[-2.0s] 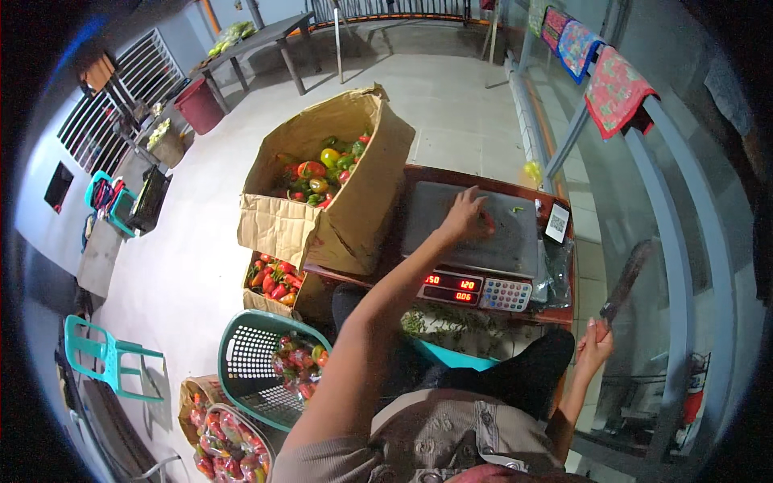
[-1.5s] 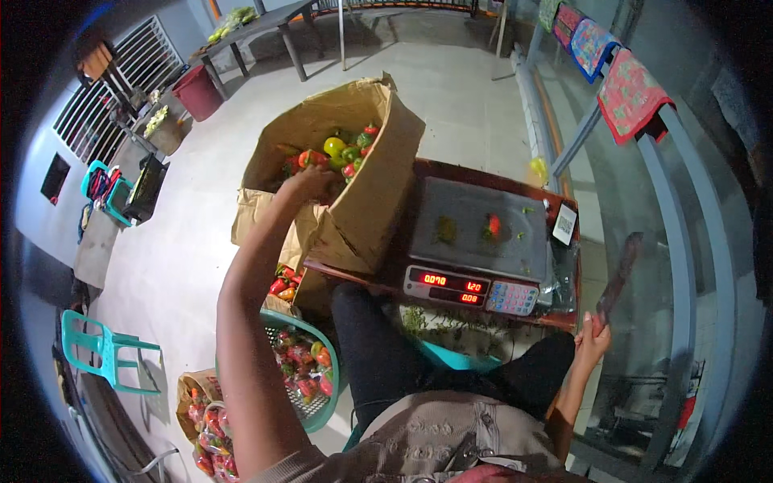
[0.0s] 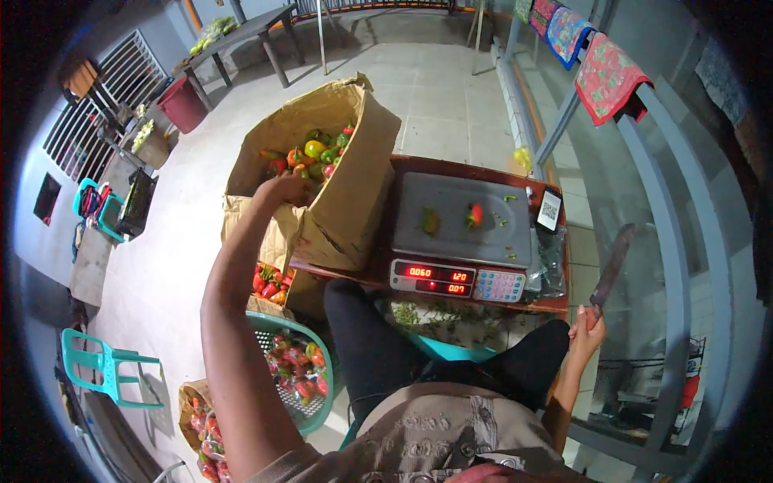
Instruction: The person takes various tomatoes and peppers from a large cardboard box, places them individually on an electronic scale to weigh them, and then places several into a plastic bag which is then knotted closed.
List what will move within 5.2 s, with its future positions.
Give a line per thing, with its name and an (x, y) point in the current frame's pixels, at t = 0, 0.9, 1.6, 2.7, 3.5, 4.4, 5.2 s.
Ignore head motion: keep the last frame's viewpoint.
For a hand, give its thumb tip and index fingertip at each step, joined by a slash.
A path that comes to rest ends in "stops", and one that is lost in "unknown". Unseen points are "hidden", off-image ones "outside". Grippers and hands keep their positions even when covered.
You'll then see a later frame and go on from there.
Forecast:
large kitchen knife: (610, 273) (611, 273) (626, 294) (623, 284) (623, 280) hidden (565, 324)
long red pepper: hidden (302, 150) (471, 195) (464, 202) stops
round green bell pepper: hidden (299, 177) hidden (443, 203) stops
left hand: (310, 200)/(309, 196) (299, 134)/(314, 151) (478, 198)/(463, 193) (309, 192)/(302, 188) (300, 192)/(301, 189) (318, 166)/(314, 165) (300, 144)/(302, 128)
right hand: (584, 305)/(586, 310) (584, 305)/(584, 311) (596, 323)/(595, 329) (591, 316)/(591, 321) (592, 318)/(592, 322) (566, 336)/(570, 342) (559, 334)/(562, 340)

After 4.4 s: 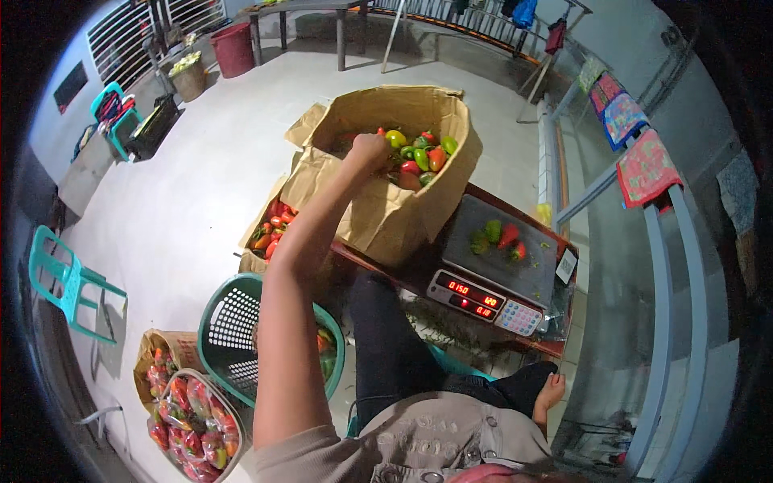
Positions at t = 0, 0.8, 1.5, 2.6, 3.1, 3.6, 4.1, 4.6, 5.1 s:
large kitchen knife: hidden (554, 363) (563, 354) (599, 363) (612, 361) (592, 359) (584, 345) (591, 347) (591, 345)
curved orange-red pepper: hidden hidden (464, 112) (504, 264) stops
left hand: (383, 156)/(377, 153) (371, 127)/(376, 112) (448, 123)/(443, 123) (478, 256)/(486, 244) (458, 242)/(460, 233) (456, 243)/(450, 232) (467, 245)/(467, 229) (463, 230)/(464, 219) (487, 235)/(488, 225)
right hand: (552, 374)/(555, 380) (548, 371)/(549, 377) (551, 372)/(550, 382) (579, 381)/(575, 389) (589, 381)/(587, 387) (570, 379)/(567, 388) (564, 367)/(562, 375) (570, 367)/(568, 379) (570, 365)/(569, 377)

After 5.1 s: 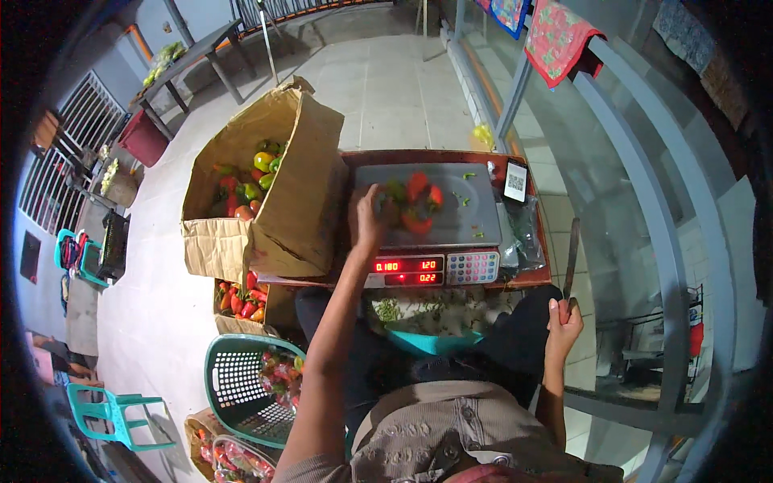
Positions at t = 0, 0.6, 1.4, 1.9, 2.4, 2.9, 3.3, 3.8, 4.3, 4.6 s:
large kitchen knife: (570, 266) (568, 266) (548, 288) (476, 284) (569, 290) (552, 300) (555, 296) (543, 282) (539, 275) (533, 277)
long red pepper: (417, 186) (417, 186) (442, 189) (473, 298) (495, 287) (421, 167) (425, 178) stops
left hand: (388, 201)/(385, 190) (397, 179)/(391, 165) (448, 200)/(446, 174) (468, 283)/(470, 276) (494, 276)/(498, 274) (426, 166)/(410, 164) (424, 168)/(417, 160) (239, 176)/(238, 171) (252, 180)/(250, 173) (272, 183)/(266, 175)
right hand: (553, 299)/(558, 313) (555, 299)/(558, 312) (538, 292)/(545, 295) (502, 318)/(513, 313) (553, 321)/(555, 329) (544, 313)/(549, 319) (542, 309)/(547, 314) (533, 295)/(539, 302) (528, 292)/(537, 299) (521, 293)/(530, 298)

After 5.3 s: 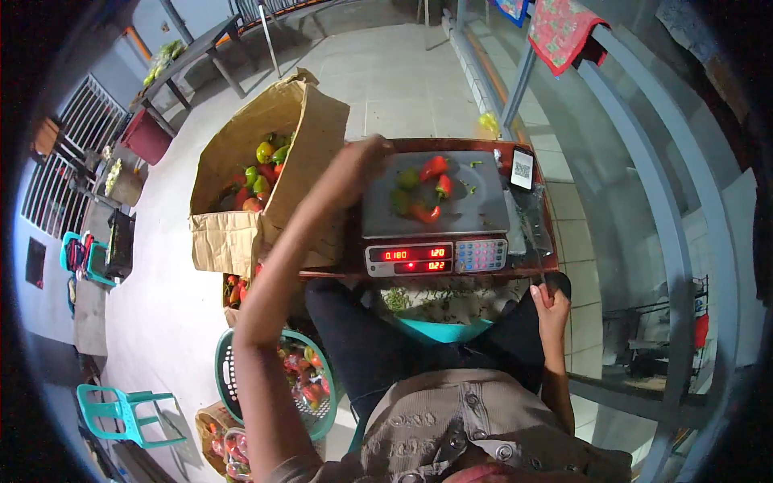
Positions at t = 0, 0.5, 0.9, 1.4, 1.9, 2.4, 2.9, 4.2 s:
large kitchen knife: (540, 266) (563, 281) (553, 280) (548, 283) (509, 278) (482, 300) (502, 299) (559, 267)
yellow-green pepper: (401, 202) (396, 203) (393, 204) (359, 220) (472, 293) (486, 284) (509, 283) (350, 247)
left hand: (380, 157)/(379, 148) (425, 189)/(424, 170) (393, 210)/(401, 195) (368, 231)/(361, 221) (482, 302)/(478, 292) (487, 302)/(483, 292) (507, 314)/(503, 315) (354, 250)/(341, 238)
right hand: (533, 287)/(542, 296) (552, 296)/(556, 306) (546, 294)/(553, 306) (539, 294)/(544, 299) (521, 308)/(529, 305) (513, 315)/(521, 315) (541, 307)/(544, 307) (558, 294)/(563, 301)

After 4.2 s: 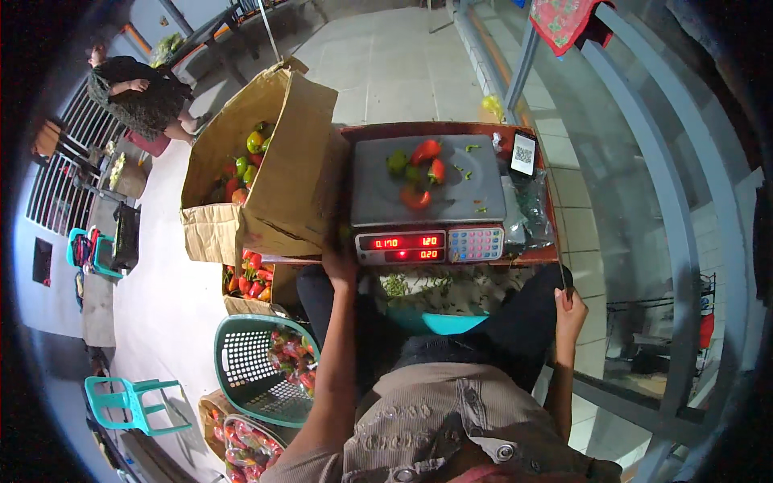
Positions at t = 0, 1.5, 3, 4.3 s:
large kitchen knife: (560, 260) (462, 252) (589, 215) (452, 258)
round green bell pepper: (397, 163) (472, 218) (406, 197) (460, 228)
left hand: (347, 238)/(334, 226) (443, 203)/(471, 207) (385, 186)/(407, 187) (440, 198)/(470, 217)
right hand: (558, 288)/(563, 296) (510, 267)/(517, 260) (572, 249)/(572, 270) (537, 249)/(533, 239)

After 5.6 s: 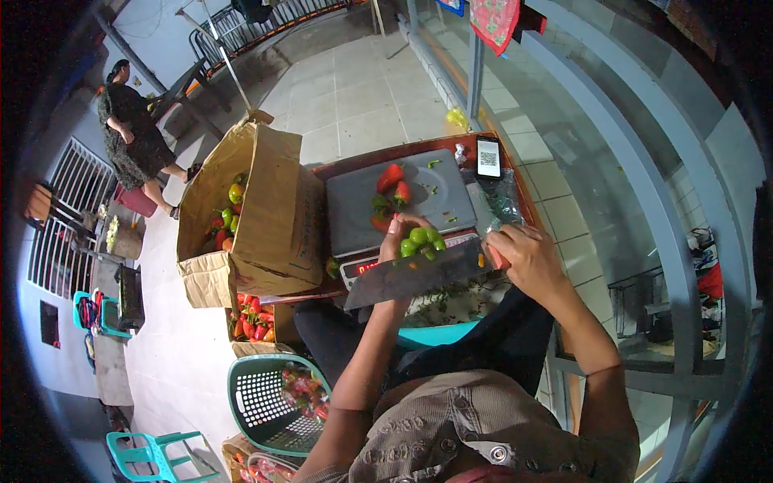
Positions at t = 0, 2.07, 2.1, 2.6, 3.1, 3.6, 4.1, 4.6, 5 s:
large kitchen knife: (420, 273) (458, 255) (451, 256) (430, 262) (571, 252) (449, 257) (465, 265) (541, 250) (541, 252)
round green bell pepper: (422, 244) (361, 201) stops
curved orange-red pepper: (382, 221) (401, 235) (404, 237) (425, 260) (437, 282) (424, 257) (432, 269) (363, 241) (374, 216)
left hand: (390, 218)/(426, 229) (398, 235)/(398, 225) (400, 240)/(402, 230) (418, 265)/(427, 267) (438, 288)/(444, 267) (424, 275)/(418, 244) (437, 283)/(436, 259) (371, 244)/(365, 235) (369, 222)/(361, 209)
right hand: (503, 250)/(496, 241) (496, 279)/(507, 278) (490, 278)/(500, 275) (480, 273)/(484, 261) (560, 259)/(563, 260) (479, 292)/(485, 293) (504, 276)/(510, 276) (539, 271)/(545, 279) (535, 272)/(542, 278)

